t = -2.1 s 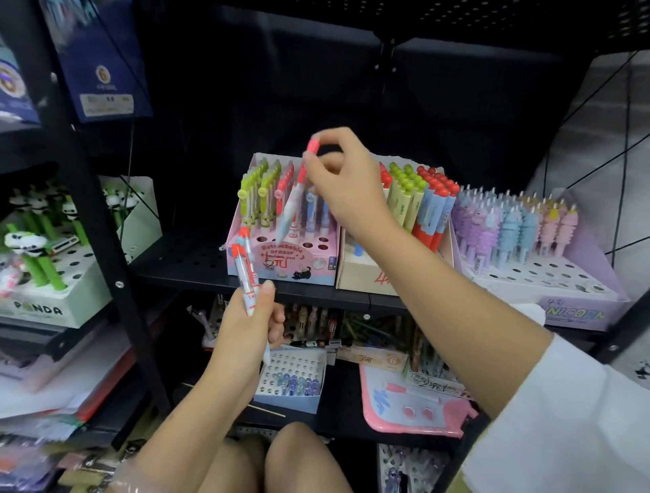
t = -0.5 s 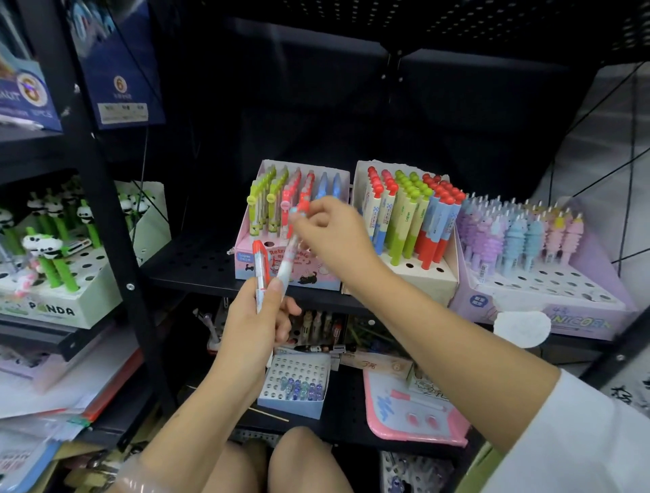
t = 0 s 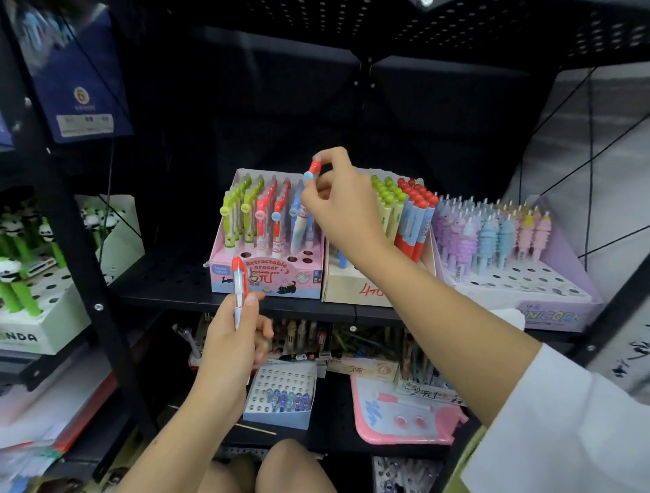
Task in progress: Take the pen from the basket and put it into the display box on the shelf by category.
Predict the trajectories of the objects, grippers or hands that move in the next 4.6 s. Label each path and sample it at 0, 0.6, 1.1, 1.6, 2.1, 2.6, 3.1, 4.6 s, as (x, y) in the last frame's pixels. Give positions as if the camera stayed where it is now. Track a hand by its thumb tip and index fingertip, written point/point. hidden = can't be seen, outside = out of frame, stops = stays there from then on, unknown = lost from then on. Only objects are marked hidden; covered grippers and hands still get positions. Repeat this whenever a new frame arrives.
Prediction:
red and white eraser pen: (304, 206) (293, 230) stops
red and white eraser pen: (240, 295) (273, 295) (303, 252) (318, 218) (312, 233) stops
white and blue pen with red top: hidden hidden hidden hidden hidden outside outside (593, 460)
purple unicorn pen: hidden hidden hidden hidden hidden outside outside (564, 439)
light blue unicorn pen: hidden hidden hidden hidden hidden outside hidden (577, 486)
blue and red pen: hidden hidden hidden hidden hidden hidden outside (492, 459)
left hand: (250, 291)/(266, 289) (268, 287)/(284, 297) (284, 281)/(304, 277) (293, 300)/(302, 285) (314, 312)/(329, 299) (518, 472)/(532, 472) outside outside/(544, 457)
right hand: (305, 178)/(310, 163) (300, 224)/(303, 213) (312, 205)/(311, 199) (314, 179)/(328, 175) (320, 247)/(322, 246) outside outside (508, 450)/(508, 452)

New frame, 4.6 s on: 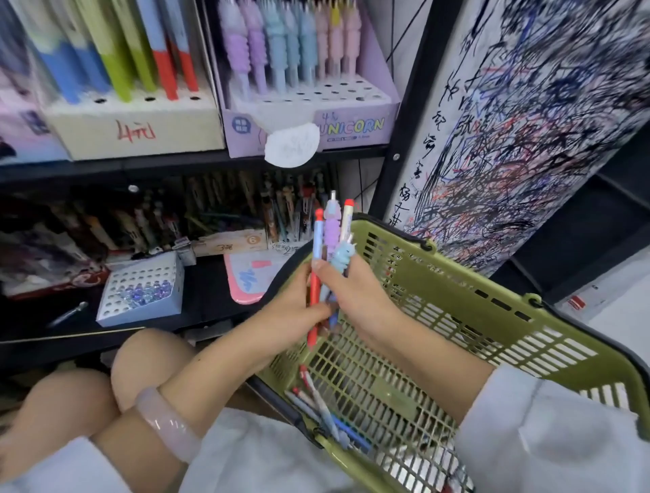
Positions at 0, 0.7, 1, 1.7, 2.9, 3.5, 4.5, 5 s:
white and blue pen with red top: (343, 239) (239, 171) (186, 14) (46, 16) (76, 37) stops
purple unicorn pen: (331, 232) (216, 136) (96, 102) (33, 112) (258, 46) stops
light blue unicorn pen: (337, 266) (219, 194) (119, 163) (15, 159) (165, 132) outside (298, 50) (296, 49)
blue and red pen: (315, 276) (216, 188) (117, 175) (14, 175) (150, 140) (187, 120) (200, 121) (153, 101)
left hand: (338, 297)/(342, 258) (247, 206)/(241, 235) (151, 175)/(155, 190) (62, 171)/(91, 185) (170, 150)/(183, 147) (195, 130)/(219, 135) (198, 153)/(207, 156) (162, 142)/(172, 132)
right hand: (311, 262)/(313, 264) (266, 137)/(258, 141) outside (54, 30)/(95, 63) (255, 43)/(274, 43) outside (291, 31)/(308, 20) (145, 60)/(156, 63)

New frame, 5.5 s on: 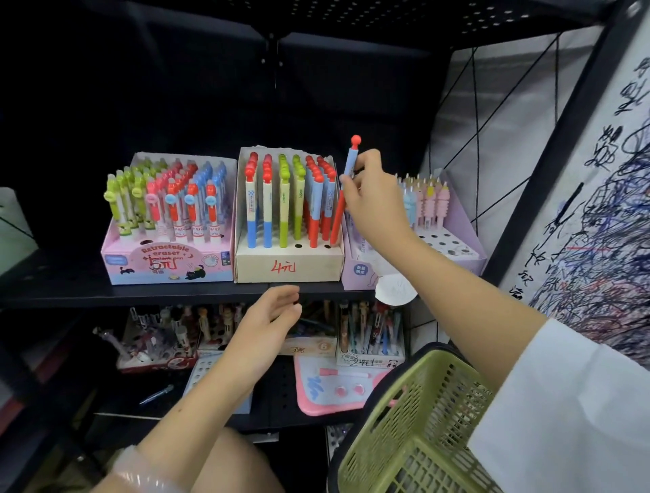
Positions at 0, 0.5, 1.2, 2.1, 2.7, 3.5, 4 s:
blue and red pen: (344, 190) (331, 209) stops
pink retractable eraser pen: hidden outside outside (403, 423) (348, 348) (150, 179) (136, 189)
white and blue pen with pink top: hidden hidden outside (410, 447) (334, 373) (153, 298) (133, 294)
light blue unicorn pen: hidden hidden outside (391, 410) (326, 346) (135, 277) (117, 279)
left hand: (299, 301)/(304, 282) (315, 319)/(326, 304) (415, 453)/(428, 455) (423, 406)/(433, 410) (348, 333)/(356, 354) (146, 268)/(161, 261) (127, 260)/(142, 258)
right hand: (342, 171)/(351, 168) (339, 222)/(343, 214) outside (402, 427)/(387, 422) (352, 296)/(354, 311) (152, 144)/(161, 143) (126, 149)/(144, 149)

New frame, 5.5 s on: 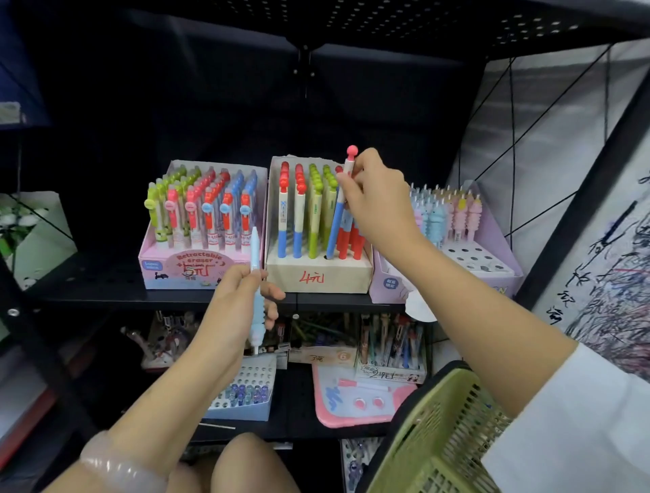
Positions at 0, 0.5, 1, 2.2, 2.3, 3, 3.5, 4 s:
white and blue pen with pink top: (340, 203) (332, 216) stops
light blue unicorn pen: (256, 290) (268, 287) (282, 255) (449, 229) stops
left hand: (255, 271)/(266, 274) (264, 265)/(281, 267) (268, 251)/(273, 250) (392, 325)/(405, 312) (414, 346)/(426, 334) outside (456, 491)/(463, 491) (453, 477)/(458, 478)
right hand: (338, 168)/(352, 176) (324, 219)/(343, 230) (317, 250)/(312, 252) (451, 234)/(453, 223) (466, 244)/(458, 230) outside unknown

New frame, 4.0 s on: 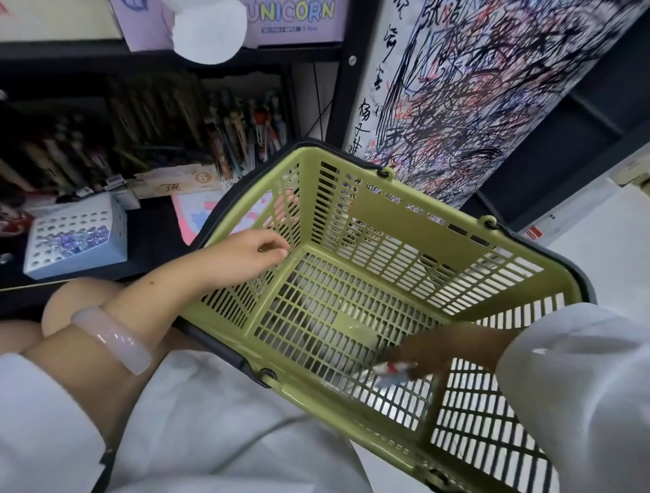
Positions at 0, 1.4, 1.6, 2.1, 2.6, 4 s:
blue eraser pen with red grip: (396, 367) outside outside outside hidden hidden
light blue unicorn pen: (394, 379) outside hidden hidden hidden hidden
left hand: (289, 246)/(298, 246) outside outside outside outside unknown
right hand: (401, 372)/(385, 366) outside outside outside unknown

